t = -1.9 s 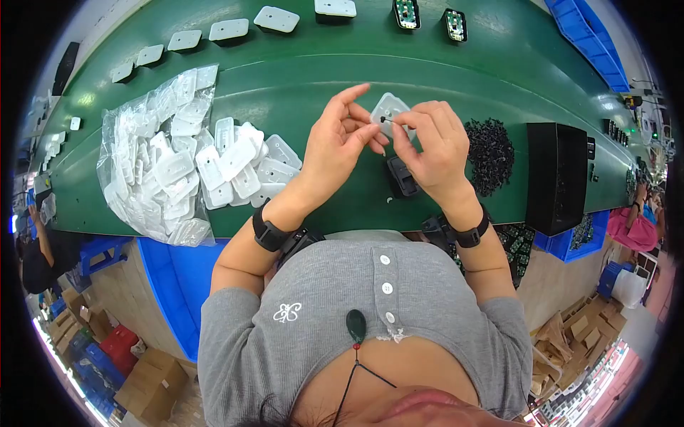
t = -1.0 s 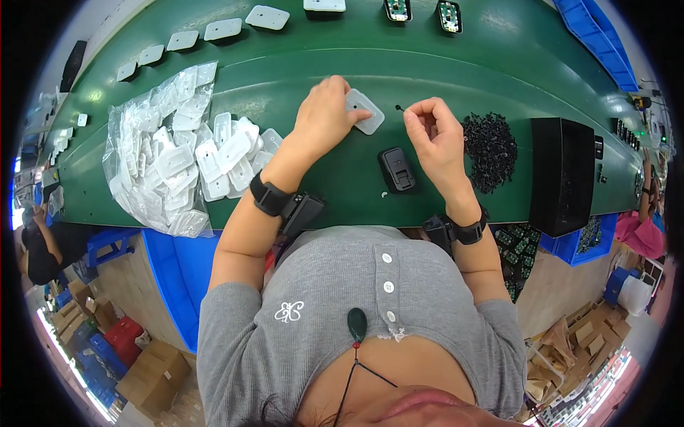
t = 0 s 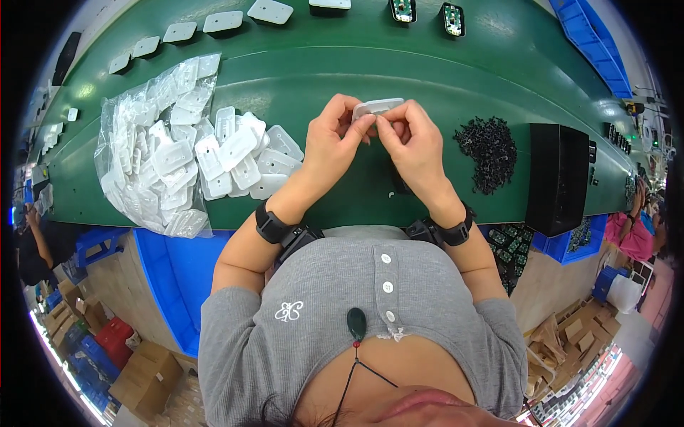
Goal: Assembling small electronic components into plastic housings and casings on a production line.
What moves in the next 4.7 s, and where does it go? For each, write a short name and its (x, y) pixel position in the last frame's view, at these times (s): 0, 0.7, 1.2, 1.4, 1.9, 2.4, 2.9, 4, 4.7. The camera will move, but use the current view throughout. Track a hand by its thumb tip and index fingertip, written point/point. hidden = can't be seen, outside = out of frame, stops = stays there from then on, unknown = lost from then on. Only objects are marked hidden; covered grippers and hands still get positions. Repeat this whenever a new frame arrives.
white plastic cover: (377, 108) (350, 106) (351, 95) (364, 103) (350, 115) (356, 99) (361, 83) outside outside
black housing with circuit board: (403, 9) (403, 9) (413, 48) (424, 93) (358, 101) (351, 101) (347, 73) (365, 10) (365, 10)
small black pin: (375, 115) (349, 102) (349, 97) (366, 104) hidden hidden hidden hidden hidden
white plastic cover: hidden hidden hidden hidden hidden hidden hidden (231, 143) (347, 130)
left hand: (369, 117)/(365, 114) (343, 79)/(343, 78) (348, 118)/(343, 81) (349, 117)/(358, 86) (325, 116)/(346, 86) (327, 122)/(350, 96) (356, 97)/(346, 82) (234, 153)/(215, 133) (332, 137)/(341, 109)
right hand: (379, 120)/(392, 119) (392, 33)/(409, 20) (410, 54)/(414, 31) (431, 107)/(435, 83) (377, 111)/(370, 87) (372, 117)/(360, 94) (378, 82)/(373, 60) outside (456, 139)/(465, 134)

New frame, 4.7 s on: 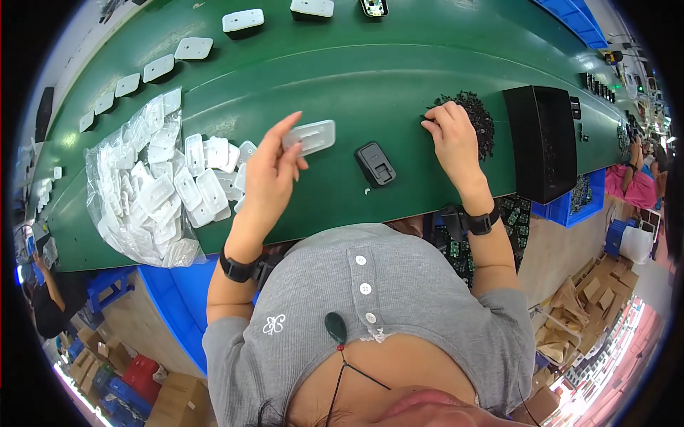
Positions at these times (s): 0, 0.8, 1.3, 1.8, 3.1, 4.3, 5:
white plastic cover: (310, 137) (370, 110) (359, 107) (344, 106) (304, 100) hidden (306, 49)
black housing with circuit board: (373, 6) (373, 6) (373, 6) (373, 6) (348, 2) (295, 100) (297, 38)
small black pin: hidden (406, 105) (367, 112) (352, 114) hidden hidden hidden
left hand: (296, 147)/(299, 117) (362, 113)/(371, 106) (358, 116)/(364, 107) (348, 119)/(348, 116) (313, 96)/(307, 85) (297, 128)/(302, 95) (275, 108)/(254, 97)
right hand: (426, 122)/(433, 115) (410, 101)/(407, 91) (376, 114)/(378, 108) (362, 119)/(368, 116) outside (341, 109)/(319, 91) (343, 40)/(338, 21)

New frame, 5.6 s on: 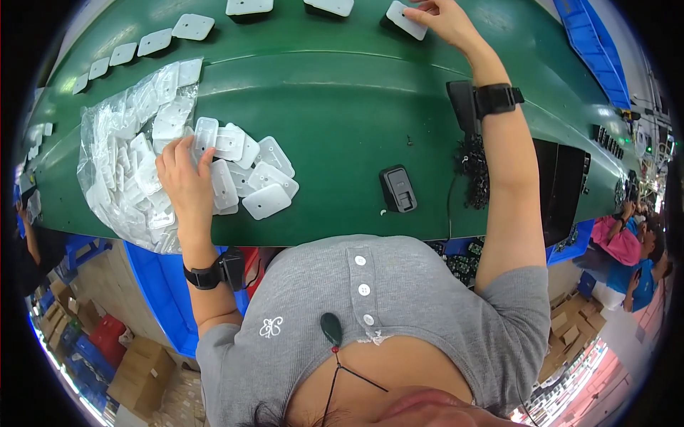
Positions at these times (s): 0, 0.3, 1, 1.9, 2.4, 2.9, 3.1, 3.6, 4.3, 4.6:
white plastic cover: (406, 19) (383, 21) stops
black housing with circuit board: (397, 27) (374, 33) stops
white plastic cover: hidden hidden (345, 139) (375, 134) (390, 146) (353, 119) (355, 119) (349, 135) (358, 138) (363, 134)
black housing with circuit board: (398, 189) (398, 189) (398, 189) (398, 189) (398, 189) (394, 186) (409, 185) (368, 124) stops
small black pin: hidden hidden (397, 135) (371, 141) (379, 146) (352, 113) (352, 113) hidden hidden hidden
left hand: (209, 148)/(190, 136) (210, 149)/(189, 138) (321, 139)/(318, 113) (365, 142)/(362, 144) (370, 143)/(371, 138) (353, 93)/(352, 88) (358, 114)/(350, 90) (325, 124)/(352, 101) (324, 145)/(351, 116) (323, 150)/(352, 120)
right hand: (413, 14)/(417, 7) (410, 114)/(422, 100) (408, 134)/(408, 131) (377, 148)/(390, 148) (382, 153)/(398, 143) (387, 209)/(398, 175) (404, 197)/(417, 169) (383, 138)/(373, 113) (384, 130)/(366, 111) (386, 135)/(366, 117)

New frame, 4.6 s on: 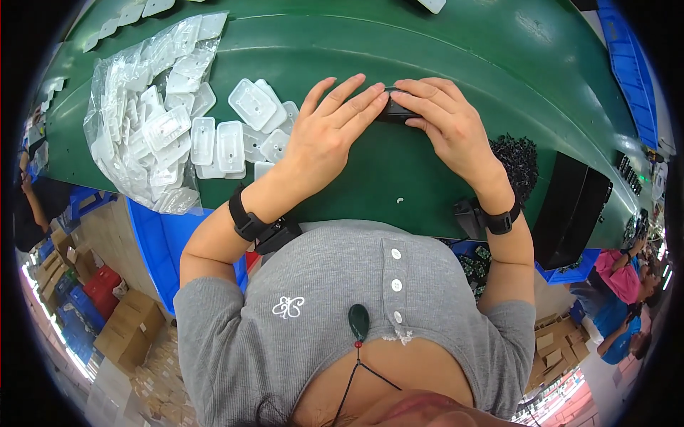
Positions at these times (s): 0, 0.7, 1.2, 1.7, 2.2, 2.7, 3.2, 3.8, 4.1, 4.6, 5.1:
white plastic cover: (393, 113) (409, 103) (468, 34) (471, 8) outside stops
black housing with circuit board: (395, 105) (407, 85) (464, 9) (462, 19) outside stops
white plastic cover: hidden hidden hidden hidden hidden hidden (485, 126) (514, 142) (500, 135) (456, 144) (441, 164)
handful of small black pins: hidden hidden hidden hidden hidden hidden hidden hidden (551, 206) (573, 208) (534, 161)
left hand: (347, 122)/(383, 95) (389, 105)/(384, 78) (366, 82)/(365, 61) (253, 113)/(236, 75) (231, 94)/(221, 72) (221, 71)/(202, 70) (489, 116)/(484, 111) (518, 130)/(514, 129) (505, 122)/(501, 121) (455, 131)/(453, 129) (438, 161)/(430, 156)
right hand: (417, 118)/(400, 94) (416, 102)/(415, 59) (472, 31)/(474, 6) (468, 2)/outside (577, 223)/(584, 210) (497, 245)/(499, 245) (512, 211)/(548, 200) (548, 201)/(556, 192) (557, 197)/(551, 195) (586, 195)/(578, 189) (540, 158)/(542, 151)

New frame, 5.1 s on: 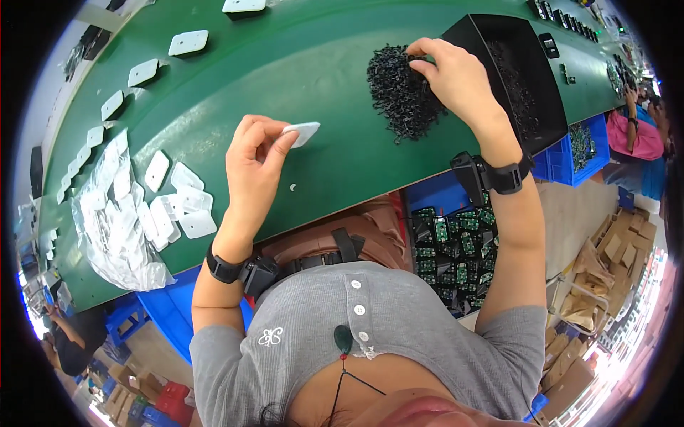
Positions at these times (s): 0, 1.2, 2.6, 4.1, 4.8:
white plastic cover: (300, 133) (274, 123) (281, 131) (288, 111) (278, 133)
small black pin: hidden hidden (308, 98) (283, 119) (272, 129)
left hand: (293, 133)/(285, 134) (254, 134)/(255, 123) (256, 134)/(261, 120) (257, 131)/(264, 125) (263, 142)/(265, 142)
right hand: (420, 56)/(416, 49) (400, 89)/(411, 84) (308, 91)/(303, 83) (271, 125)/(280, 124) (277, 148)/(294, 130)

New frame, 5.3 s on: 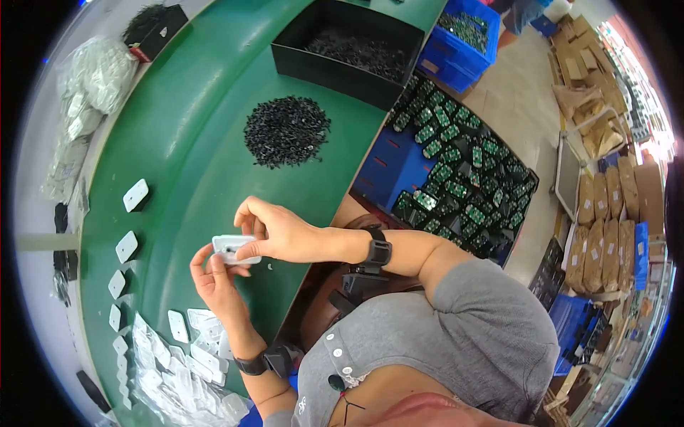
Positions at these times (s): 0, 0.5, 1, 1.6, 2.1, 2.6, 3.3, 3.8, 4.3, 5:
white plastic cover: (235, 250) (228, 264) (227, 266) (232, 262) (231, 265) (240, 267) (265, 258) (269, 276) (261, 265) (248, 248)
black housing with circuit board: hidden hidden hidden hidden (405, 166) (290, 240) (286, 239) (257, 267) (261, 269) (228, 251)
small black pin: (230, 250) (225, 262) (224, 263) (229, 260) (230, 262) (239, 266) (264, 258) hidden hidden hidden
left hand: (212, 254)/(214, 244) (207, 258)/(199, 253) (233, 262)/(209, 254) (251, 257)/(210, 244) (239, 275)/(213, 256) (243, 286)/(226, 266) (266, 279)/(246, 258) (250, 296)/(241, 270) (255, 298)/(246, 273) (258, 272)/(242, 264)
right hand: (240, 250)/(249, 228) (408, 100)/(414, 99) (386, 144)/(385, 125) (378, 154)/(385, 146) (405, 162)/(402, 148) (308, 237)/(285, 242) (307, 240)/(281, 226) (278, 259)/(246, 257) (285, 263)/(252, 263) (246, 266)/(223, 229)

